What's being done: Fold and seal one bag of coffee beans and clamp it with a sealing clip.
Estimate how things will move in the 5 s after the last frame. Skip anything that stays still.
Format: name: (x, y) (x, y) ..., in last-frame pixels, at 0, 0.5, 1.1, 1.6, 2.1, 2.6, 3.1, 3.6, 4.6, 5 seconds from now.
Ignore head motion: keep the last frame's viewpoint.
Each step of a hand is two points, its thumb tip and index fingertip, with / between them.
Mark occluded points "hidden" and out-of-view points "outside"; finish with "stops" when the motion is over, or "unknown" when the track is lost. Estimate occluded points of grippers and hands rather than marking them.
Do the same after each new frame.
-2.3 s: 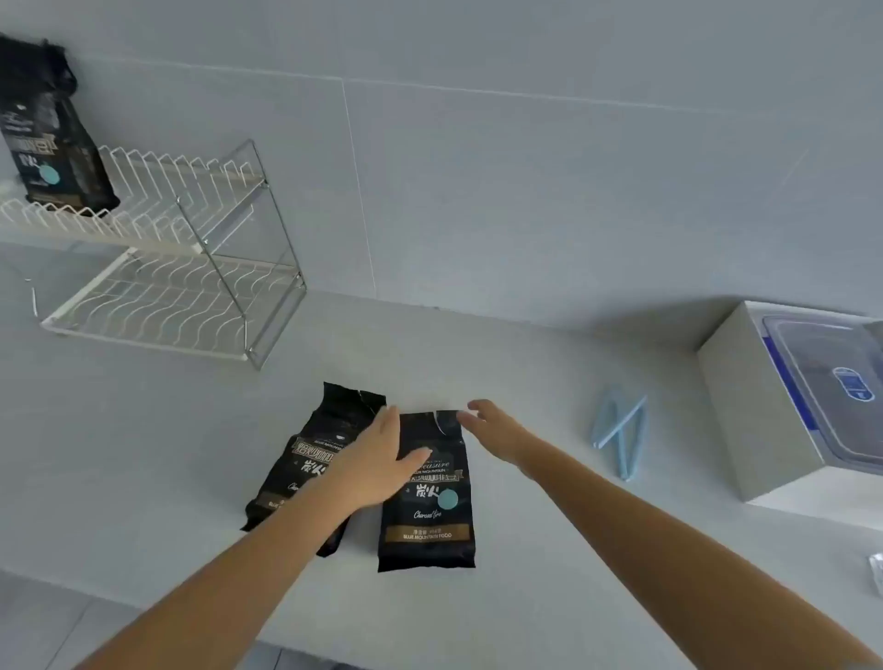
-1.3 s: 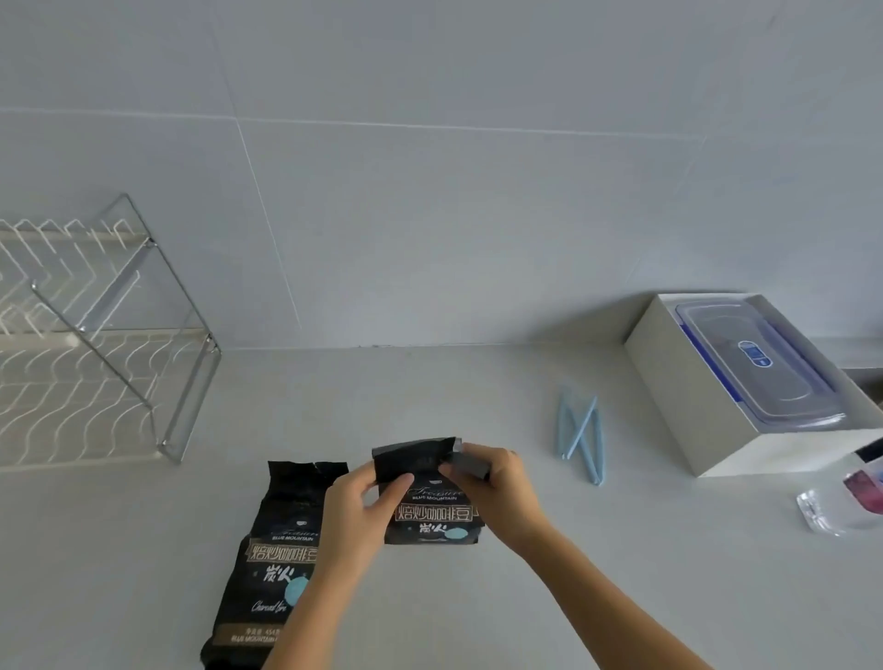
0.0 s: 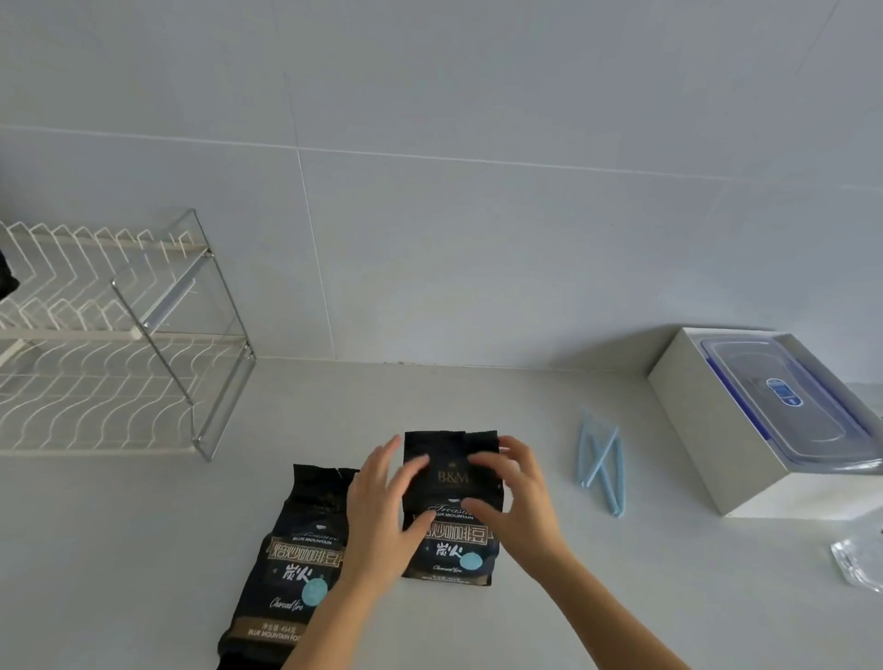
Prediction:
black coffee bean bag: (451, 511) (451, 541) (455, 542) (450, 548) (442, 555) (460, 539) stops
light blue sealing clip: (592, 456) (592, 456) (592, 456) (592, 456) (592, 456) (592, 456) (592, 456) (550, 450) (491, 494) (471, 507)
left hand: (434, 508)/(423, 455) (435, 527)/(430, 503) (454, 538)/(438, 511) (453, 533)/(444, 523) (419, 553)/(428, 544) (454, 536)/(444, 520) (452, 520)/(443, 515) (453, 521)/(446, 518) (453, 519)/(447, 513) (455, 520)/(448, 509)
right hand: (465, 503)/(470, 458) (470, 528)/(469, 511) (479, 504)/(477, 523) (441, 505)/(441, 500) (404, 519)/(404, 522) (486, 502)/(477, 506) (562, 492)/(573, 466) (569, 510)/(583, 468) (515, 511)/(517, 503) (493, 505)/(495, 480)

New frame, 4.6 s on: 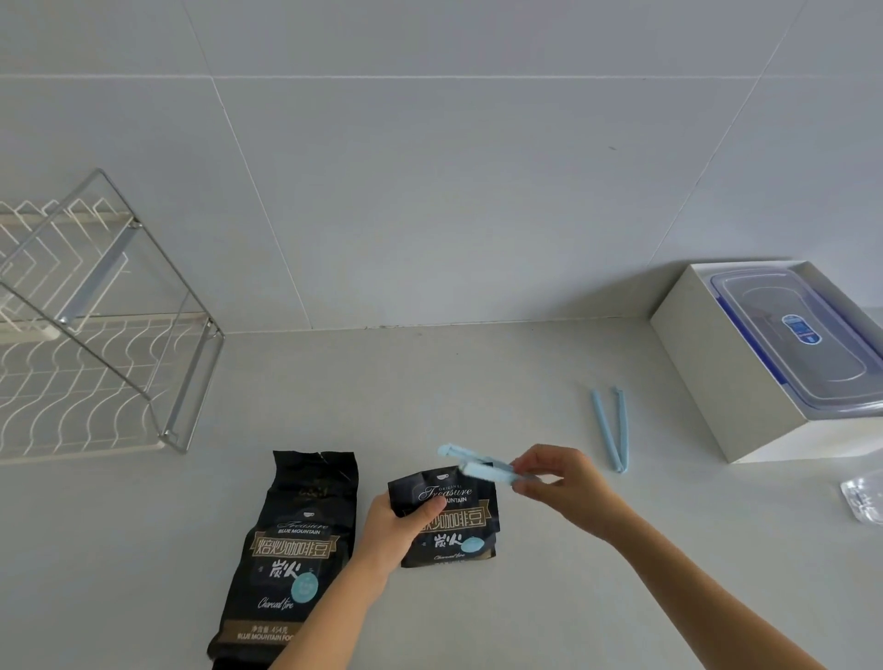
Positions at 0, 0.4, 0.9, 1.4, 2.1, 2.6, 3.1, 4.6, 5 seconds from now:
black coffee bean bag: (447, 519) (450, 523) (448, 525) (441, 525) (443, 525) (438, 526) (435, 529) (439, 533) (441, 543)
light blue sealing clip: (486, 467) (460, 488) (430, 499) (408, 503) (410, 505) (410, 503) (411, 508) (420, 513) hidden
left hand: (445, 502)/(440, 492) (448, 502)/(440, 489) (444, 502)/(442, 496) (442, 503)/(440, 500) (410, 509)/(417, 512) (397, 513)/(394, 487) (384, 508)/(377, 513) (387, 495)/(406, 496) (393, 512)/(408, 509)
right hand: (512, 485)/(514, 478) (487, 485)/(488, 457) (463, 490)/(450, 461) (432, 495)/(437, 474) (384, 499)/(374, 488) (380, 497)/(378, 492) (377, 501)/(380, 495) (387, 500)/(395, 500) (397, 517)/(405, 524)

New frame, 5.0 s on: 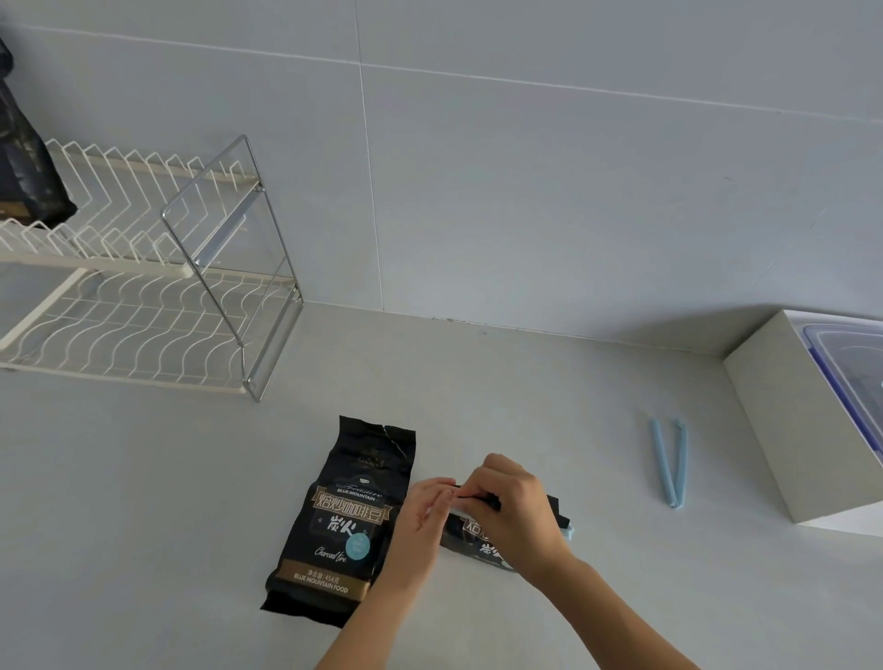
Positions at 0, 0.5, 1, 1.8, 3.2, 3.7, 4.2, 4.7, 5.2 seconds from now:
black coffee bean bag: (494, 533) (496, 541) (488, 561) (503, 561) (515, 539) (514, 542) (514, 544) (502, 542) (501, 540)
light blue sealing clip: hidden hidden hidden (515, 537) (494, 527) (491, 531) (512, 527) (503, 528) (505, 528)
left hand: (449, 495)/(462, 495) (455, 493)/(469, 502) (453, 512)/(466, 527) (503, 519)/(502, 510) (540, 512)/(534, 518) (537, 522)/(542, 517) (540, 528)/(549, 511) (491, 520)/(490, 517) (492, 508)/(477, 527)
right hand: (457, 499)/(465, 506) (452, 512)/(469, 515) (458, 524)/(466, 528) (532, 540)/(524, 526) (553, 508)/(533, 509) (545, 503)/(532, 518) (552, 504)/(544, 521) (510, 523)/(519, 509) (520, 502)/(524, 477)

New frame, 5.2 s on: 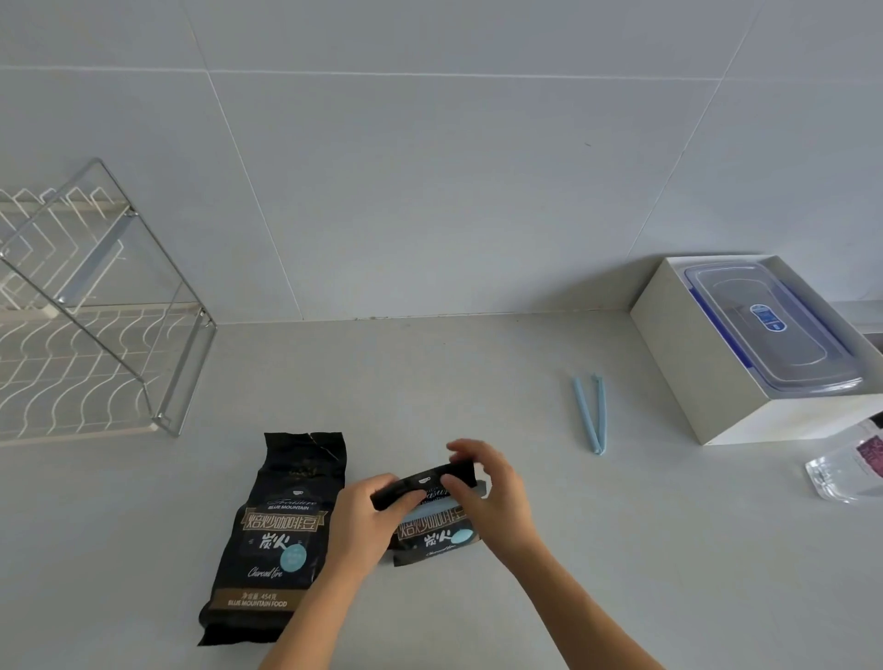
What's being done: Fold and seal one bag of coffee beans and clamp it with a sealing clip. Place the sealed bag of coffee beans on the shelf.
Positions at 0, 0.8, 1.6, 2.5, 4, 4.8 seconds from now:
black coffee bean bag: (430, 518) (433, 527) (414, 499) (428, 482) outside outside
light blue sealing clip: (433, 506) (442, 510) (407, 483) (417, 452) outside outside
left hand: (421, 490)/(407, 511) (417, 521)/(428, 515) (385, 489)/(372, 478) (410, 499)/(392, 472) outside outside
right hand: (445, 479)/(442, 453) (391, 510)/(403, 516) (430, 497)/(445, 447) (472, 505)/(457, 489) outside outside

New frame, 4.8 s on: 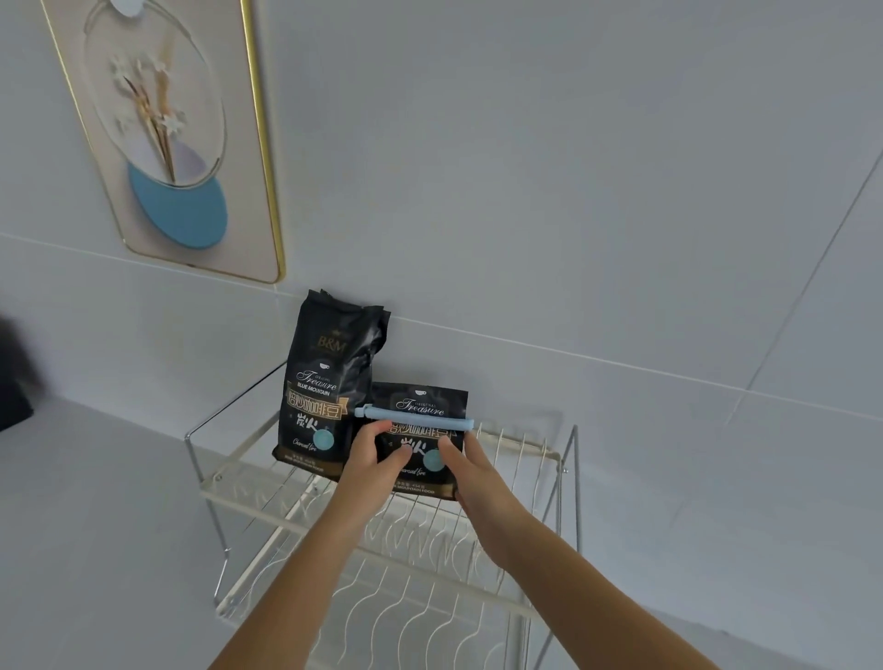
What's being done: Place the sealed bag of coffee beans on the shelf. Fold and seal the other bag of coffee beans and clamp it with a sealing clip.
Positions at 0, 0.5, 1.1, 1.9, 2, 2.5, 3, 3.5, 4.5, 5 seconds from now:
light blue sealing clip: (414, 417) (408, 399) stops
left hand: (409, 442)/(397, 418) (470, 460)/(430, 384) outside outside outside outside outside outside outside outside
right hand: (436, 438)/(435, 420) (512, 487)/(514, 423) outside outside outside outside outside outside outside outside

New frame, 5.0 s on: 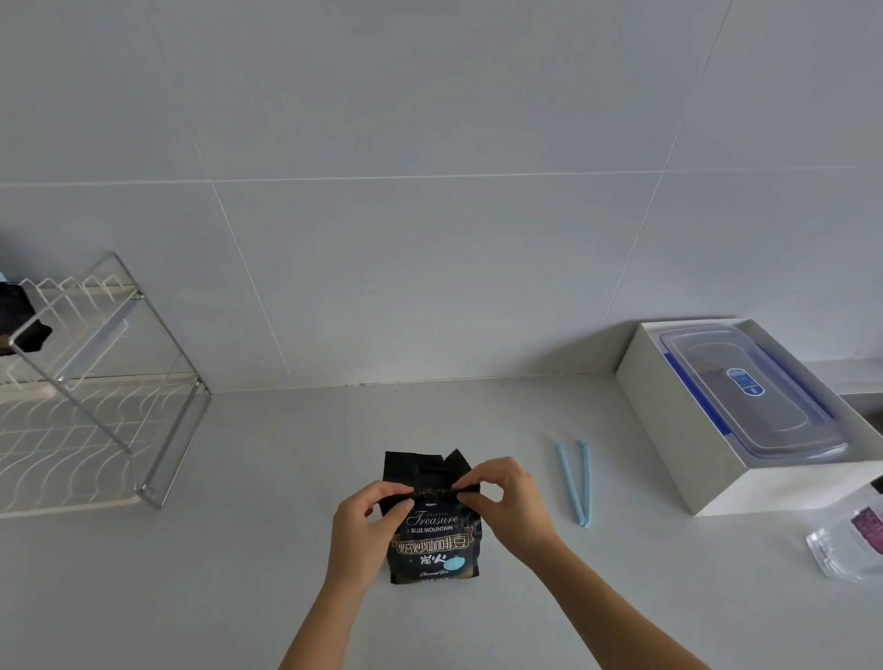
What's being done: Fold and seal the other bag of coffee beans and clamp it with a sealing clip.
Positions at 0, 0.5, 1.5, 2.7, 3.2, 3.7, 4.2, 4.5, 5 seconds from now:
black coffee bean bag: (432, 526) (433, 543) (437, 529) (436, 535) (437, 538) (434, 539) (426, 541) (424, 543) (415, 546)
light blue sealing clip: (577, 483) (577, 483) (579, 484) (486, 438) (445, 494) (424, 501) (416, 507) (413, 509) (424, 506)
left hand: (409, 503)/(413, 493) (422, 524)/(417, 509) (427, 507)/(423, 501) (427, 514)/(421, 507) (426, 514)/(422, 505) (424, 510)/(420, 502) (424, 513)/(423, 498) (424, 514)/(420, 503) (399, 530)/(404, 526)
right hand: (459, 494)/(452, 486) (458, 508)/(450, 496) (588, 535)/(585, 521) (511, 487)/(510, 485) (495, 502)/(492, 495) (470, 499)/(465, 474) (435, 504)/(422, 484) (414, 503)/(414, 486) (375, 514)/(374, 496)

